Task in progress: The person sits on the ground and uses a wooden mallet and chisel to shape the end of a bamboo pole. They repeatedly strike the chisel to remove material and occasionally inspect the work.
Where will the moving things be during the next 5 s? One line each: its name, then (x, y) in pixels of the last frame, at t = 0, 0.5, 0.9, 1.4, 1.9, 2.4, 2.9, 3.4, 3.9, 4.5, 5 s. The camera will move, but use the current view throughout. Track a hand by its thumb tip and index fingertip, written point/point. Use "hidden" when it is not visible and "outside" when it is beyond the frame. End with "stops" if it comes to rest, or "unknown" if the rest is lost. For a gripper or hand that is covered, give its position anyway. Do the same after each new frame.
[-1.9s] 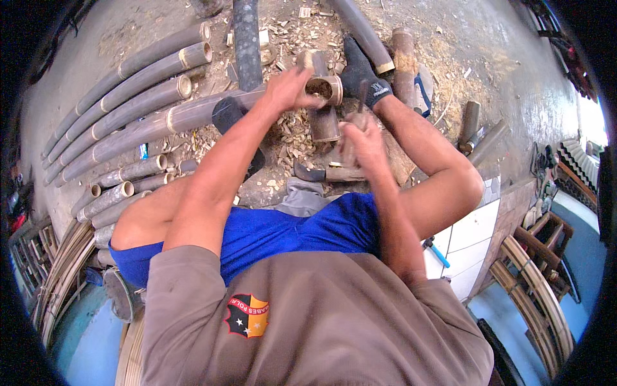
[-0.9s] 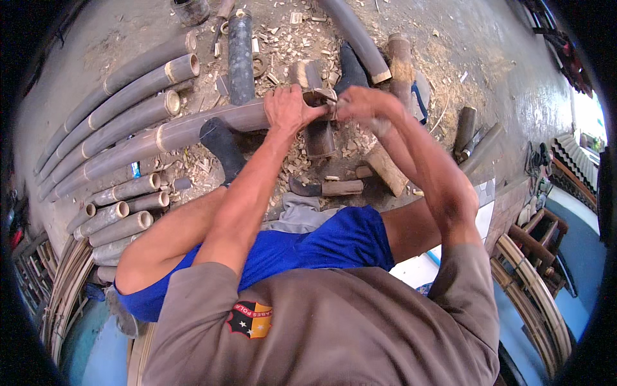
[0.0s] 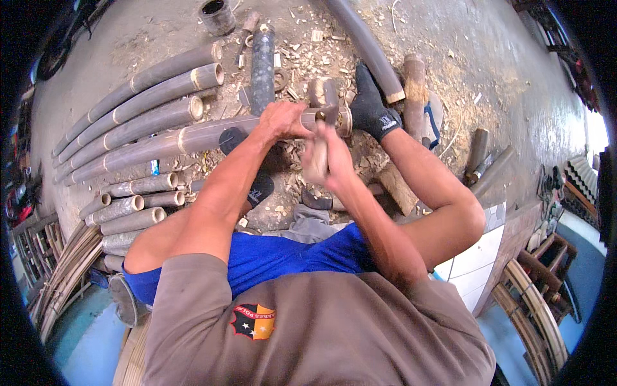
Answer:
frayed bamboo mallet: (415, 94) (415, 94) (413, 83) (417, 93) (415, 92) (415, 91) (436, 93) (441, 114) (420, 111) (399, 85) (311, 55)
chisel with thick round wooden handle: (250, 24) hidden hidden hidden (179, 17) outside (189, 10) (329, 87) (320, 87) (312, 87) (311, 93)
chisel with slim pale wooden handle: (317, 154) (351, 203) stops
curved knife with wooden handle: (323, 203) (309, 196) stops
left hand: (311, 138)/(299, 114) (314, 140)/(303, 111) (259, 51)/(248, 49) (254, 43)/(242, 42) (185, 22)/(186, 23) outside outside (345, 85)/(338, 81) (340, 86)/(334, 88) (333, 87)/(328, 92) (331, 96)/(328, 98)
right hand: (319, 126)/(311, 135) (314, 198)/(316, 192) (404, 94)/(414, 84) (413, 107)/(428, 111) (411, 106)/(424, 107) (408, 107)/(419, 113) (431, 98)/(444, 103) (455, 131)/(427, 122) (402, 158)/(413, 130) (379, 134)/(404, 96) (354, 97)/(345, 42)

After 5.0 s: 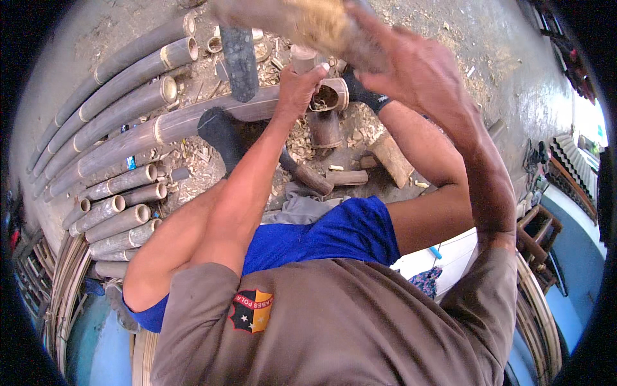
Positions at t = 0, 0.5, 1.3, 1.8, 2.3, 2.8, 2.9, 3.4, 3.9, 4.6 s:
frayed bamboo mallet: (313, 24) (316, 69) (422, 95) (406, 81) (420, 52) (371, 54) (476, 89) (366, 95) (409, 132) (417, 117)
chisel with thick round wooden handle: (305, 66) (312, 63) (323, 58) (316, 66) (316, 63) (333, 83) (336, 87) (334, 100) (314, 61) (326, 62)
left hand: (326, 67)/(322, 69) (336, 96)/(330, 86) (345, 64)/(335, 57) (341, 64)/(332, 63) (341, 64)/(332, 61) (353, 89)/(343, 74) (356, 94)/(346, 79) (362, 109)/(356, 93) (332, 59)/(326, 63) (348, 63)/(341, 60)
right hand: (363, 74)/(356, 11) (361, 132)/(361, 67) (398, 144)/(421, 113) (392, 136)/(414, 97) (388, 73)/(412, 33) (384, 130)/(409, 81) (394, 134)/(428, 89) (367, 158)/(401, 119) (383, 173)/(414, 145) (394, 155)/(416, 127)

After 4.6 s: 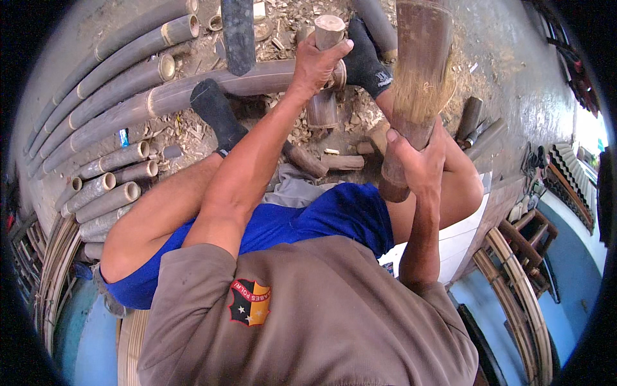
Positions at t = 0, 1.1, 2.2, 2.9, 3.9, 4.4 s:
frayed bamboo mallet: (417, 96) (458, 32) (464, 100) (428, 74) (420, 89) (403, 102)
chisel with thick round wooden handle: (327, 41) (329, 45) (373, 80) (360, 65) (337, 50) (319, 39)
left hand: (349, 42)/(342, 40) (350, 53)/(343, 47) (390, 86)/(378, 70) (377, 75)/(366, 61) (360, 54)/(344, 48) (347, 43)/(334, 41)
right hand: (393, 133)/(416, 107) (411, 60)/(446, 35) (425, 146)/(451, 125) (405, 123)/(428, 98) (393, 136)/(418, 113) (386, 147)/(418, 116)

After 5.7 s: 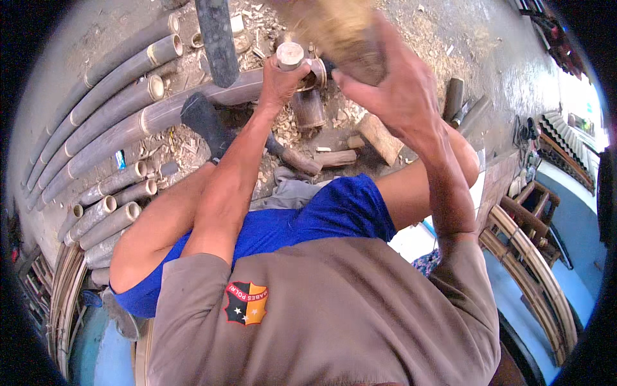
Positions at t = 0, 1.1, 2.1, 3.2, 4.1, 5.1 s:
frayed bamboo mallet: (337, 29) (361, 44) (298, 45) (426, 58) (385, 71) (433, 113)
chisel with thick round wooden handle: (289, 61) (276, 52) hidden (351, 61) (337, 69) (342, 87)
left hand: (310, 65)/(306, 61) (298, 50)/(293, 50) (310, 58)/(302, 46) (368, 72)/(351, 56) (353, 76)/(340, 64) (357, 92)/(343, 81)
right hand: (338, 81)/(363, 17) (360, 95)/(388, 46) (339, 101)/(343, 45) (416, 102)/(437, 73) (383, 110)/(400, 83) (377, 147)/(400, 122)

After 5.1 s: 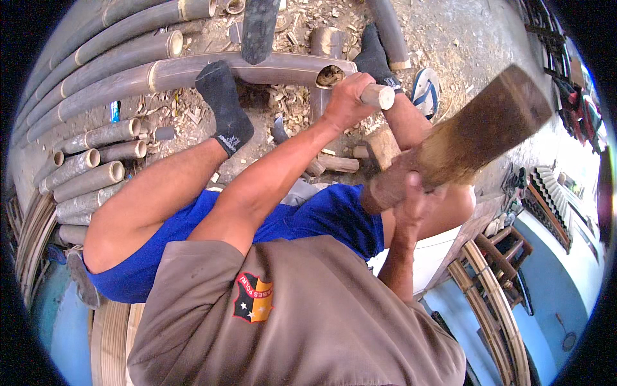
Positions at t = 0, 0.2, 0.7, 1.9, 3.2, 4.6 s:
frayed bamboo mallet: (453, 145) (420, 122) (412, 135) (379, 128) (423, 140) (412, 143)
chisel with thick round wooden handle: (369, 94) (363, 98) (367, 106) (338, 30) (385, 65) (356, 104)
left hand: (382, 103)/(372, 88) (372, 107)/(368, 92) (378, 112)/(370, 101) (363, 38)/(355, 27) (386, 78)/(390, 55) (360, 116)/(368, 101)
right hand: (394, 162)/(418, 144) (376, 146)/(399, 136) (375, 170)/(391, 154) (356, 154)/(370, 137) (390, 168)/(406, 148) (357, 163)/(376, 149)

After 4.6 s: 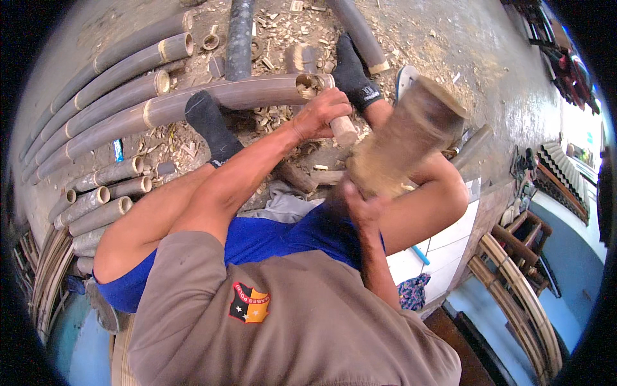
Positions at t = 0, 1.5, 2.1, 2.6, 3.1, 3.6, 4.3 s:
frayed bamboo mallet: (395, 150) (403, 149) (388, 143) (350, 115) (442, 121) (357, 100) (388, 136)
chisel with thick round wooden handle: (337, 120) (340, 115) (333, 111) (330, 97) (327, 85) (311, 78) (342, 104)
left hand: (344, 131)/(347, 115) (347, 131)/(349, 110) (344, 114)/(340, 101) (345, 109)/(340, 90) (340, 90)/(332, 76) (329, 81)/(317, 68) (352, 117)/(350, 100)
right hand: (341, 179)/(362, 162) (368, 185)/(384, 166) (346, 190)/(371, 165) (340, 165)/(363, 146) (355, 143)/(390, 122) (345, 150)/(374, 126) (361, 179)/(383, 158)

